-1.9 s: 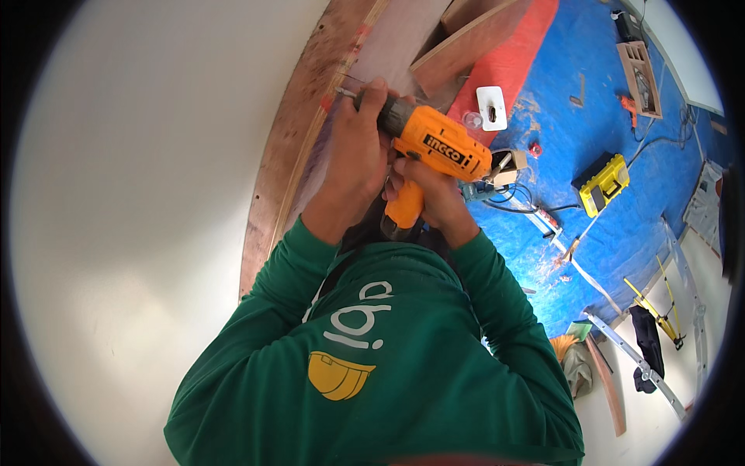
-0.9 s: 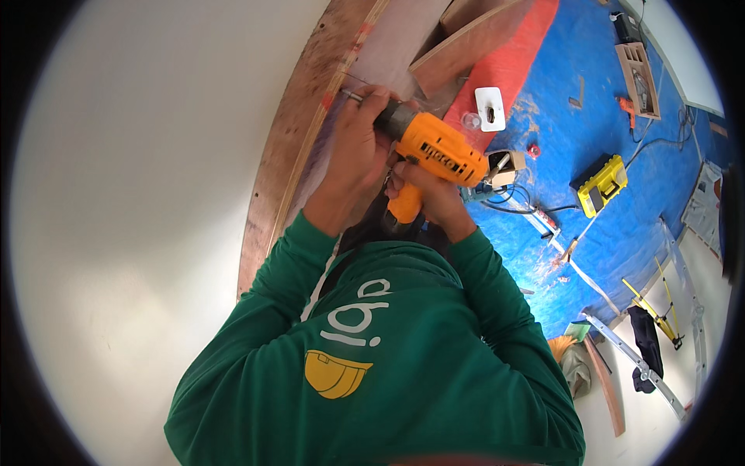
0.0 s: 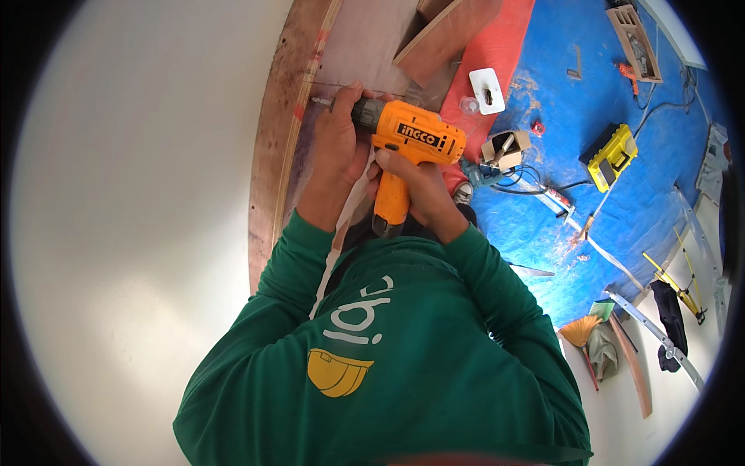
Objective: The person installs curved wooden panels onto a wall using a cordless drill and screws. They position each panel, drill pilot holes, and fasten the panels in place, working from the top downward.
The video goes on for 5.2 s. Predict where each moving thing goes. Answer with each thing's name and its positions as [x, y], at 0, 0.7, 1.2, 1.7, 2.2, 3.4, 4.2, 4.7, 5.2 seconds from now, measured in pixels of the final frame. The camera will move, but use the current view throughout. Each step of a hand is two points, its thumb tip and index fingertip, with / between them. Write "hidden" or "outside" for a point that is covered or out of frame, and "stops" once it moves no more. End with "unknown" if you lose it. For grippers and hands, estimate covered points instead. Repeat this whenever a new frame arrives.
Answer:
orange cordless drill: [410, 135] [406, 144] [409, 144] [411, 142] [412, 144] [415, 151] [412, 179] [530, 176] [552, 250]
left hand: [353, 84]/[366, 93] [361, 93]/[368, 97] [362, 93]/[366, 102] [356, 88]/[366, 95] [356, 89]/[366, 98] [298, 58]/[284, 35] outside [344, 4]/outside [288, 220]/[273, 201]
right hand: [381, 152]/[375, 148] [374, 167]/[374, 155] [377, 168]/[376, 157] [384, 162]/[386, 149] [381, 166]/[381, 157] [383, 174]/[379, 165] [381, 194]/[373, 188] [502, 187]/[505, 171] [534, 257]/[539, 246]

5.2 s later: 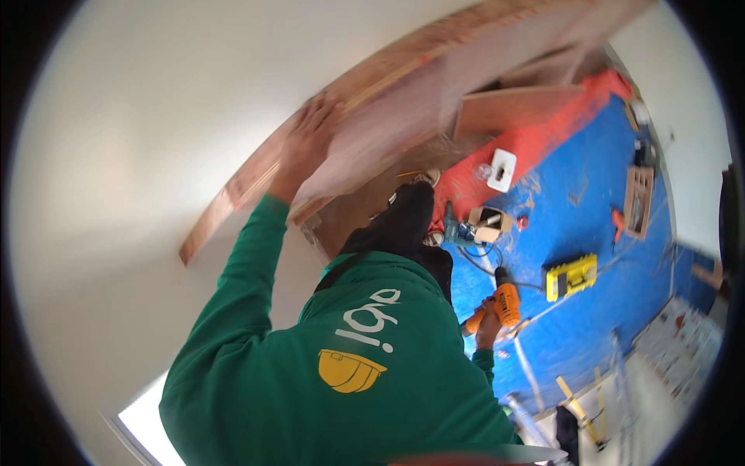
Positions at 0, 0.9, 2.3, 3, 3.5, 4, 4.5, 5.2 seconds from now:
orange cordless drill: [503, 303] [493, 281] [481, 348] [439, 378] [452, 326] [452, 341] [479, 350] [466, 291]
left hand: [330, 130]/[338, 103] [235, 206]/[231, 197] [252, 180]/[270, 176] [239, 183]/[254, 173] [229, 184]/[234, 162] [220, 172]/[222, 156] [275, 204]/[281, 201] [467, 380]/[473, 377]
right hand: [485, 302]/[492, 296] [473, 289]/[476, 287] [463, 334]/[473, 329] [422, 368]/[432, 366] [441, 334]/[447, 333] [438, 347]/[440, 351] [466, 365]/[478, 359] [472, 293]/[473, 288]

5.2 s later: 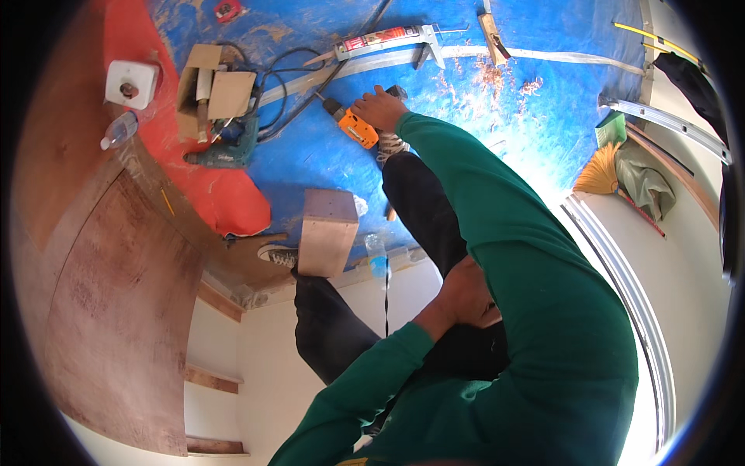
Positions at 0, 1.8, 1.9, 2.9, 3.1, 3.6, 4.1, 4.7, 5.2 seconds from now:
wooden hand plane: [494, 38] [133, 433] [143, 445] [154, 459] [155, 460] [164, 461] outside outside outside
left hand: [507, 298]/[516, 276] [211, 448]/[207, 449] [210, 449]/[206, 450] [159, 439]/[155, 442] [161, 438]/[156, 440] [169, 440]/[161, 441] [221, 448]/[211, 451] [218, 448]/[214, 450] [174, 451]/[173, 452]
right hand: [370, 114]/[358, 110] [165, 457]/[141, 440] [165, 461]/[143, 447] [142, 439]/[140, 439] [147, 444]/[145, 443] [154, 444]/[152, 445] [201, 450]/[196, 449] [200, 449]/[195, 449] [167, 447]/[165, 448]

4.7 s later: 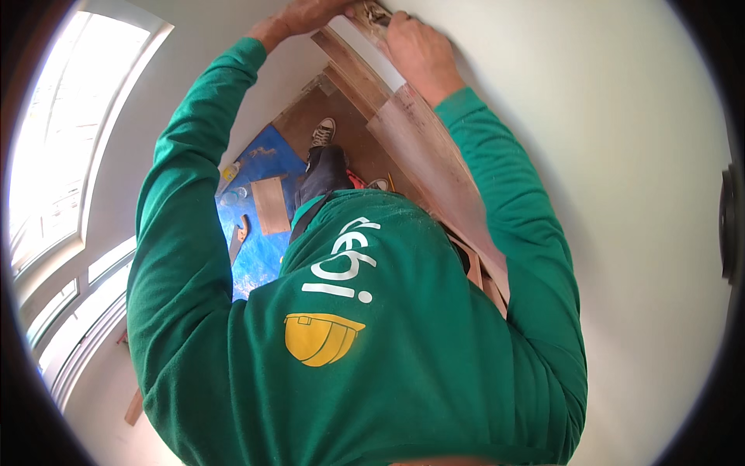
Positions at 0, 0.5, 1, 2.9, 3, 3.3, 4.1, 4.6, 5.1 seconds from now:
wooden hand plane: [372, 16] [439, 115] [395, 68] [418, 20] [425, 19] [412, 71] [381, 22] [418, 107] [483, 73]
left hand: [353, 5]/outside [427, 114]/[444, 84] [399, 114]/[390, 85] [409, 100]/[410, 85] [412, 104]/[411, 86] [417, 115]/[410, 85] [410, 111]/[407, 87] [410, 104]/[407, 89] [412, 92]/[398, 91]
right hand: [386, 41]/[404, 26] [432, 131]/[450, 109] [405, 91]/[417, 68] [416, 48]/[436, 27] [420, 45]/[440, 25] [412, 93]/[427, 71] [382, 43]/[399, 25] [421, 122]/[433, 101] [474, 105]/[502, 81]

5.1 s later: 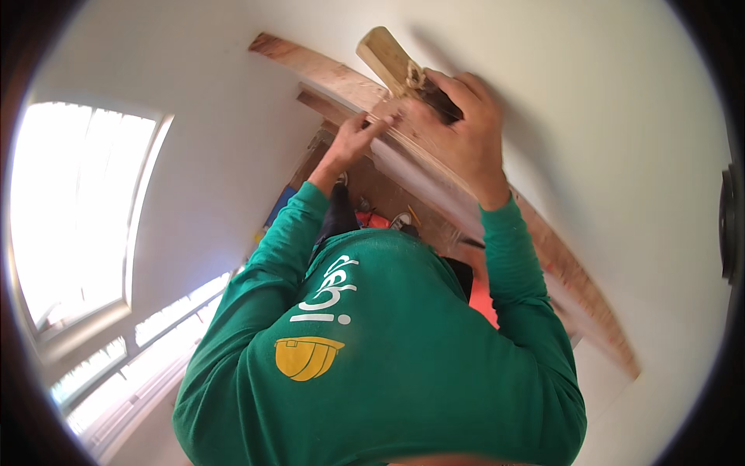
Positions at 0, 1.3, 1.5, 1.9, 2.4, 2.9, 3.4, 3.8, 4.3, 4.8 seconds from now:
wooden hand plane: [411, 79] [455, 172] [464, 188] [440, 161] [316, 83] [427, 231] [330, 362] [315, 357] [294, 349] [326, 342]
left hand: [384, 120]/[376, 124] [366, 139]/[355, 114] [386, 139]/[374, 114] [387, 138]/[377, 113] [369, 130]/[371, 104] [341, 136]/[335, 108] [379, 151]/[398, 119] [371, 118]/[382, 119] [341, 295]/[357, 312] [319, 154]/[334, 131]
right hand: [415, 109]/[429, 79] [458, 193]/[474, 171] [466, 200]/[477, 178] [443, 175]/[452, 151] [317, 92]/[328, 75] [437, 234]/[430, 228] [348, 365]/[343, 356] [287, 336]/[282, 328] [303, 356]/[301, 348] [334, 343]/[331, 338]

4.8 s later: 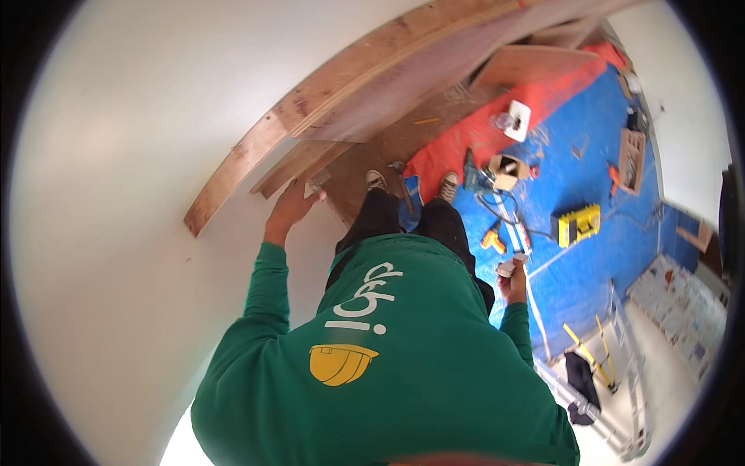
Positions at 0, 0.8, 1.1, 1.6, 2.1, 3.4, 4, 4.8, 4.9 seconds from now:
wooden hand plane: [511, 266] [536, 205] hidden hidden hidden hidden [513, 248] [451, 156] [456, 144]
left hand: [324, 196]/[306, 173] [259, 154]/[250, 163] [247, 141]/[239, 145] [283, 159]/[288, 154] [289, 147]/[278, 125] [317, 127]/[321, 119] [328, 140]/[320, 130] [334, 136]/[312, 134] [333, 135]/[313, 134]
right hand: [516, 258]/[510, 259] [527, 203]/[522, 206] unknown

